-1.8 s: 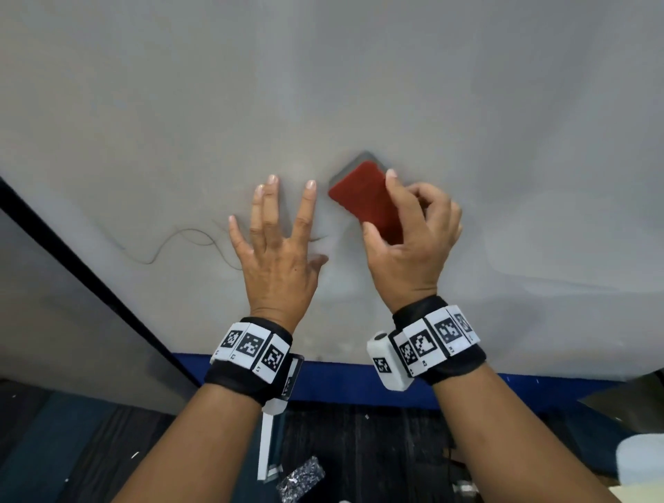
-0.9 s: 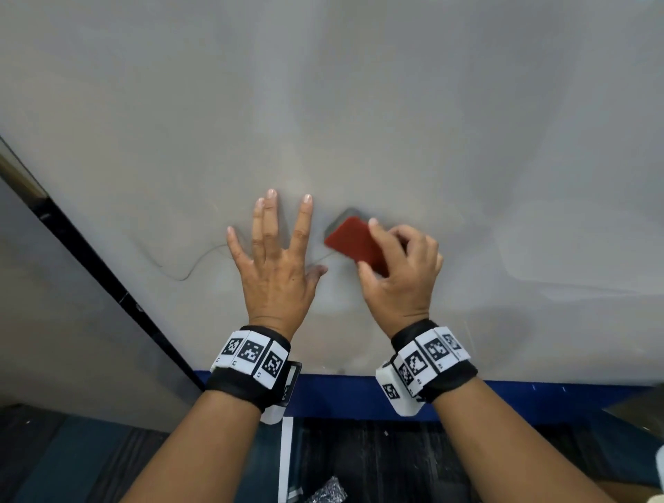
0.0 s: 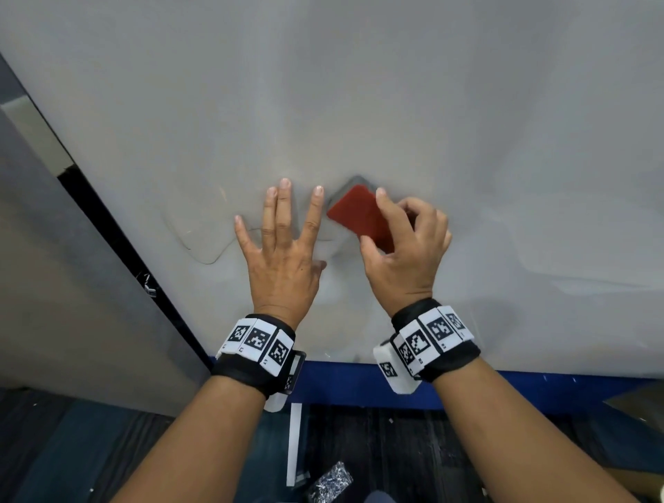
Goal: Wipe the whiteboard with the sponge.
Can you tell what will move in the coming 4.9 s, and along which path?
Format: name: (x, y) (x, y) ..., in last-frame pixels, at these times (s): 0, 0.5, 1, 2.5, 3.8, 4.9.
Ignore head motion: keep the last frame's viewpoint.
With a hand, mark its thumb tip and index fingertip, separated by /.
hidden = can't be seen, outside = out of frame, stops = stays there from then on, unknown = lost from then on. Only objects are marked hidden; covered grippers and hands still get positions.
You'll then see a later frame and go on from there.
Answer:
red and grey sponge: (364, 215) (332, 211) (310, 217) (263, 256) (213, 220) (201, 267)
left hand: (319, 264)/(311, 190) (290, 268)/(277, 195) (276, 268)/(263, 195) (243, 270)/(215, 201) (226, 265)/(142, 226) (211, 273)/(146, 239)
right hand: (372, 235)/(383, 194) (342, 231)/(350, 192) (321, 237)/(326, 197) (271, 275)/(273, 237) (233, 237)/(226, 202) (229, 274)/(207, 250)

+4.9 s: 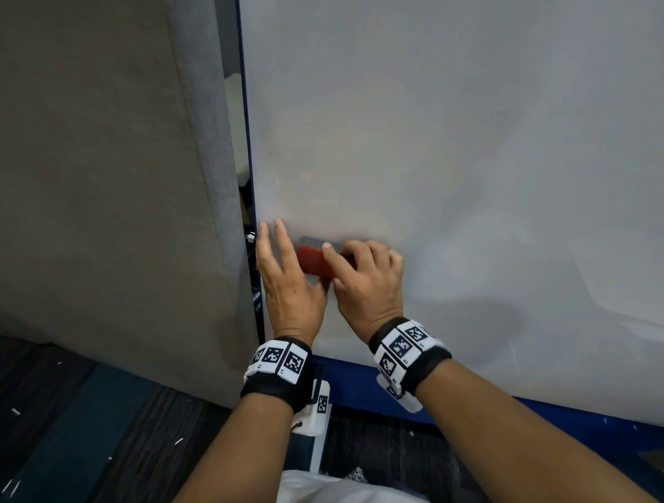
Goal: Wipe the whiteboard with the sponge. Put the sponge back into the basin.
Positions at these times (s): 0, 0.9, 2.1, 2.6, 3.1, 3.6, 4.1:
red and grey sponge: (321, 260) (364, 178) (540, 275) outside outside outside outside
left hand: (322, 267)/(273, 223) (338, 271)/(285, 218) (505, 299)/(525, 242) outside outside outside outside
right hand: (346, 272)/(332, 244) (379, 205)/(390, 151) (566, 312)/(577, 254) outside outside outside outside

